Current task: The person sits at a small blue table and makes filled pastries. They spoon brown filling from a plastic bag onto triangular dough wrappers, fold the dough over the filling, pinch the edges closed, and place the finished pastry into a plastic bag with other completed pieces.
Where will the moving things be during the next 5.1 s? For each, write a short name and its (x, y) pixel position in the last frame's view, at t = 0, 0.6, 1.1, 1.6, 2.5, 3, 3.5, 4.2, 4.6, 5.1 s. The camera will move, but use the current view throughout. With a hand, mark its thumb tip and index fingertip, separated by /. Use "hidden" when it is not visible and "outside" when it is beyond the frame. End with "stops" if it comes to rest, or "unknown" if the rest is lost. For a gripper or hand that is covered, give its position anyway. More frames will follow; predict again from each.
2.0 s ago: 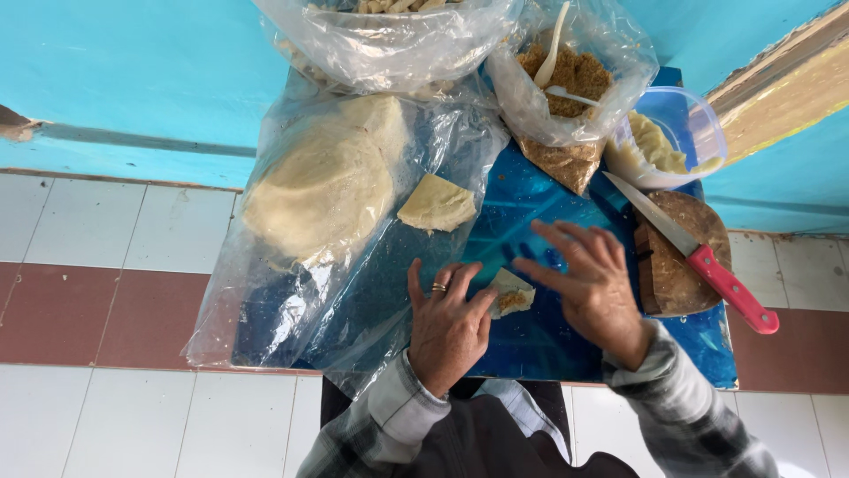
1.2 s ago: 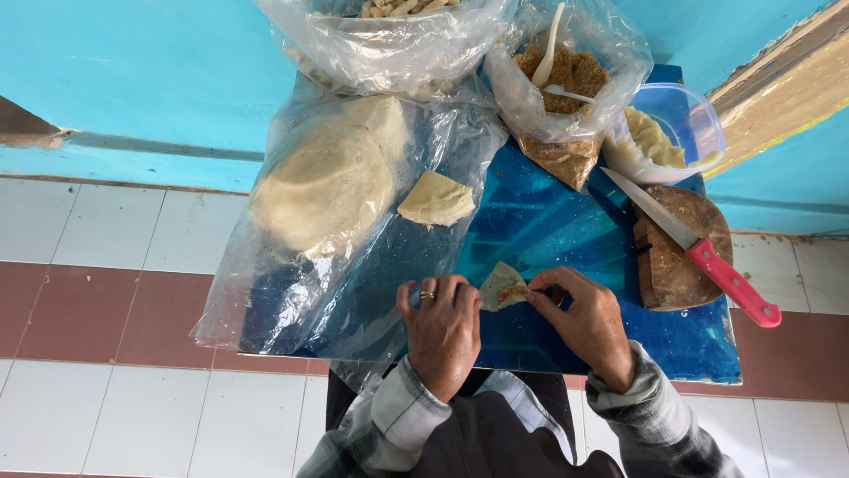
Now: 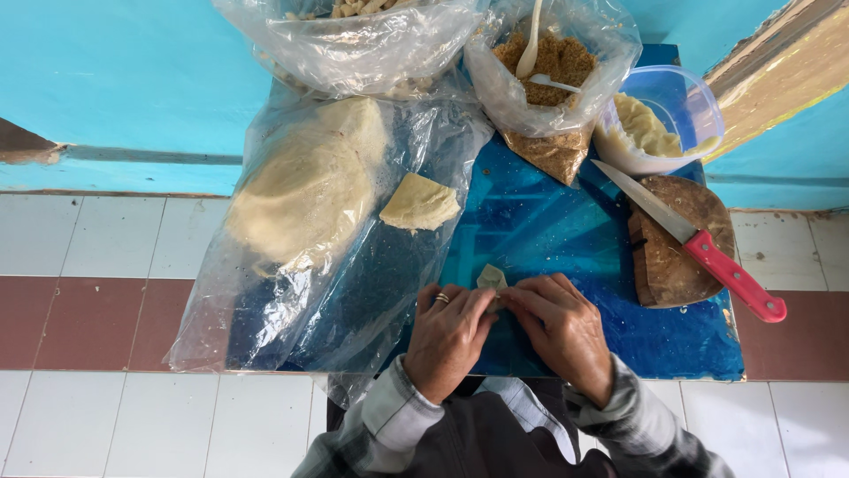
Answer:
triangular dough wrapper: (492, 280) (489, 272) (495, 270) (491, 270) (484, 270) (481, 258) (504, 271) (477, 295) hidden hidden
left hand: (492, 315)/(494, 296) (488, 292)/(485, 285) (492, 285)/(484, 282) (483, 280)/(486, 272) (484, 277)/(483, 263) (478, 263)/(477, 248) (502, 284)/(498, 267) (472, 308)/(473, 290) (447, 292)/(445, 271) (433, 285)/(429, 264)
right hand: (510, 310)/(506, 292) (498, 288)/(501, 278) (508, 299)/(501, 284) (502, 281)/(501, 268) (500, 272)/(498, 263) (499, 269)/(493, 247) (513, 274)/(510, 255) (490, 310)/(487, 287) outside (429, 206)/(426, 195)

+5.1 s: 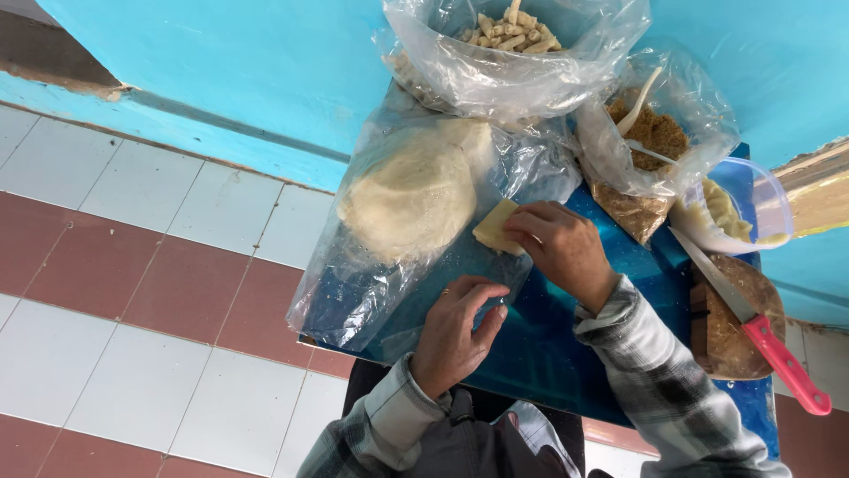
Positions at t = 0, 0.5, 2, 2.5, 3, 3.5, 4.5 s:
triangular dough wrapper: hidden (497, 221) (586, 289) (566, 305) (562, 327) (624, 312) (574, 348)
triangular dough wrapper: hidden hidden hidden hidden hidden (509, 311) (528, 268)
left hand: (504, 309)/(505, 289) (496, 285)/(498, 256) (552, 312)/(541, 280) (539, 318)/(549, 302) (542, 331)/(551, 276) (490, 308)/(499, 268) (514, 275)/(513, 244)
right hand: (507, 235)/(508, 224) (513, 222)/(509, 214) (583, 310)/(588, 300) (568, 343)/(583, 325) (570, 326)/(572, 317) (639, 318)/(638, 310) (549, 271)/(543, 253)

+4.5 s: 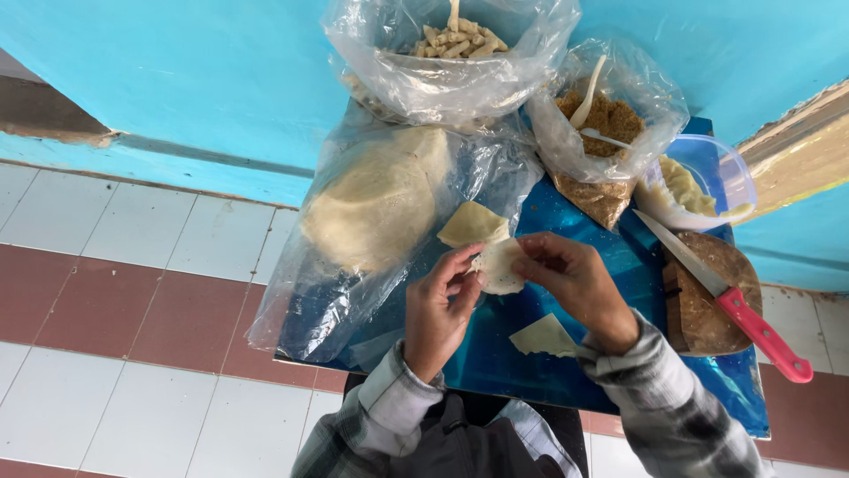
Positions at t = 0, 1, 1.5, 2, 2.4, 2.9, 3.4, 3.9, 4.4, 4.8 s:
triangular dough wrapper: (500, 266) (489, 193) stops
small translucent plastic spoon: (604, 138) (604, 138) (604, 138) (604, 138) (604, 138) (604, 138) (604, 138) (614, 134) (623, 130) (623, 131)
left hand: (483, 273)/(479, 243) (521, 360)/(525, 335) (511, 359)/(515, 340) (510, 360)/(514, 339) (511, 361)/(515, 340) (510, 362)/(514, 339) (515, 363)/(516, 340) (513, 358)/(514, 338) (520, 339)/(513, 334) (519, 345)/(508, 336)
right hand: (522, 266)/(515, 249) (662, 220)/(673, 207) (636, 329)/(592, 300) (600, 351)/(559, 318) (595, 351)/(555, 329) (617, 367)/(577, 348) (655, 225)/(648, 200) (621, 138)/(608, 151) (649, 126)/(642, 124) (649, 130)/(646, 126)

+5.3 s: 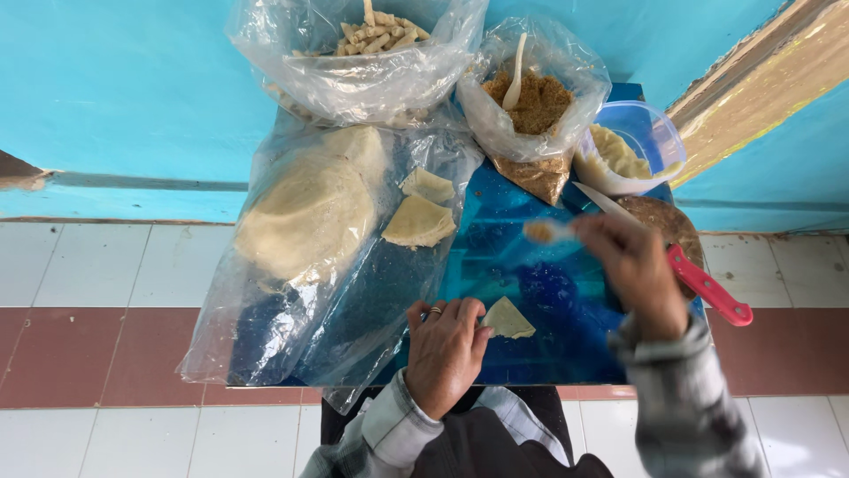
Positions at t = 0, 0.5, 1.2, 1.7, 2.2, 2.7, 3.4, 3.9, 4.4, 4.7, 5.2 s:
small translucent plastic spoon: (552, 232) (514, 320) (520, 321) (573, 157) (533, 117) stops
left hand: (489, 330)/(480, 317) (481, 325)/(480, 300) (494, 326)/(494, 301) (494, 323)/(491, 299) (493, 333)/(500, 309) (496, 338)/(502, 332) (499, 341)/(509, 334) (495, 346)/(501, 332) (483, 331)/(493, 322) (489, 324)/(492, 313) (497, 320)/(490, 315)
right hand: (586, 234)/(579, 228) (541, 325)/(535, 319) (545, 324)/(540, 316) (607, 164)/(611, 155) (537, 338)/(544, 322) (529, 342)/(539, 319) (528, 336)/(535, 326) (522, 347)/(523, 327) (505, 346)/(508, 325) (501, 326)/(505, 315) (508, 333)/(512, 325)

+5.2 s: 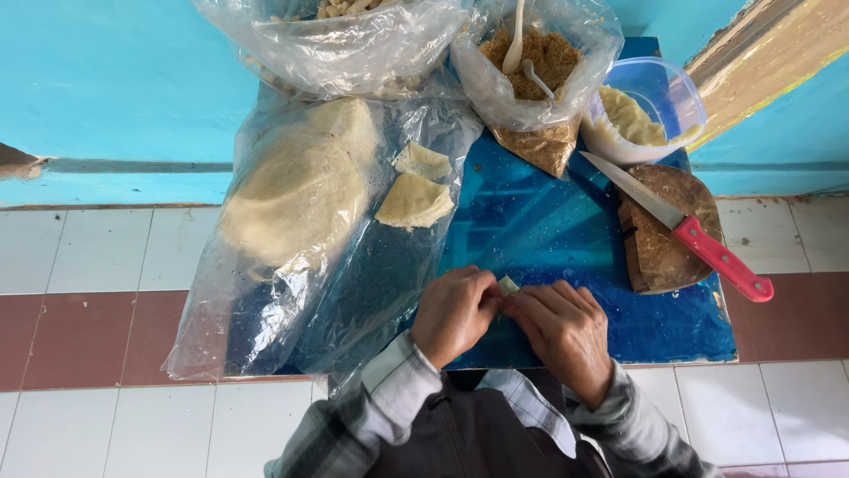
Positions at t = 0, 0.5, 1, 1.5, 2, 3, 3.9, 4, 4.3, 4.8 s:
triangular dough wrapper: (505, 285) (504, 284) (503, 283) (502, 281) (507, 267) (449, 170) hidden hidden hidden hidden
triangular dough wrapper: (422, 161) (422, 161) (422, 161) (422, 161) (422, 161) (422, 161) (467, 232) (491, 248) (500, 267) (526, 282)
left hand: (499, 298)/(492, 294) (492, 297)/(496, 291) (494, 293)/(498, 284) (491, 291)/(497, 279) (494, 271)/(497, 260) (418, 223)/(423, 202) (478, 240)/(464, 203) (492, 261)/(487, 232) (498, 284)/(497, 234) (512, 272)/(501, 232)
right hand: (511, 312)/(515, 303) (507, 294)/(510, 282) (512, 288)/(513, 278) (519, 286)/(512, 279) (519, 283)/(516, 254) (478, 184)/(455, 165) (499, 219)/(492, 222) (519, 236)/(509, 245) (528, 266)/(522, 240) (537, 274)/(530, 234)

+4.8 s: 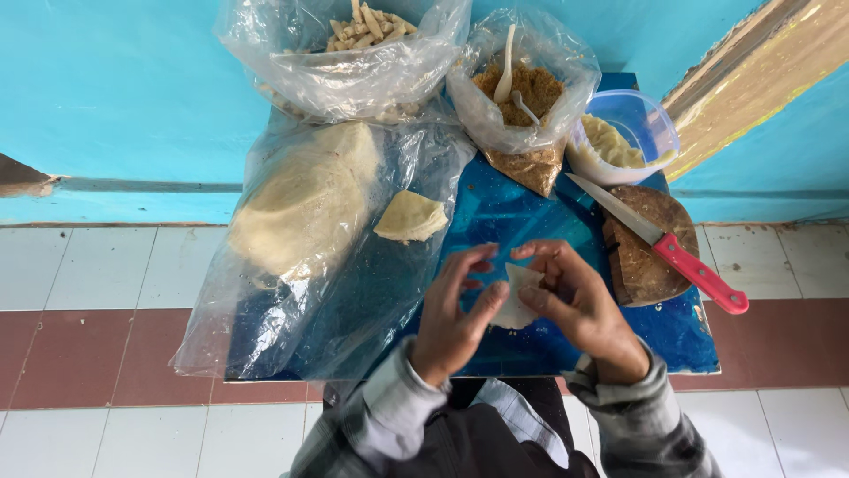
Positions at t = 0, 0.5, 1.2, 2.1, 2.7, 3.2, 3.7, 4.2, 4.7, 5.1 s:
triangular dough wrapper: (517, 296) (522, 307) (487, 248) (483, 284) (484, 290) (484, 291) (484, 292) (486, 293) stops
left hand: (504, 286)/(493, 249) (506, 311)/(518, 282) (481, 256)/(482, 236) (465, 305)/(476, 289) (463, 319)/(477, 301) (459, 313)/(471, 298) (463, 319)/(473, 304) (460, 321)/(470, 310) (464, 321)/(474, 310) (461, 321)/(469, 302)
right hand: (528, 289)/(521, 250) (543, 253)/(537, 227) (497, 248)/(494, 225) (472, 390)/(498, 318) (498, 346)/(497, 285) (512, 381)/(499, 321) (505, 392)/(500, 334) (592, 245)/(589, 225) (645, 181)/(624, 160) (535, 302)/(491, 279)

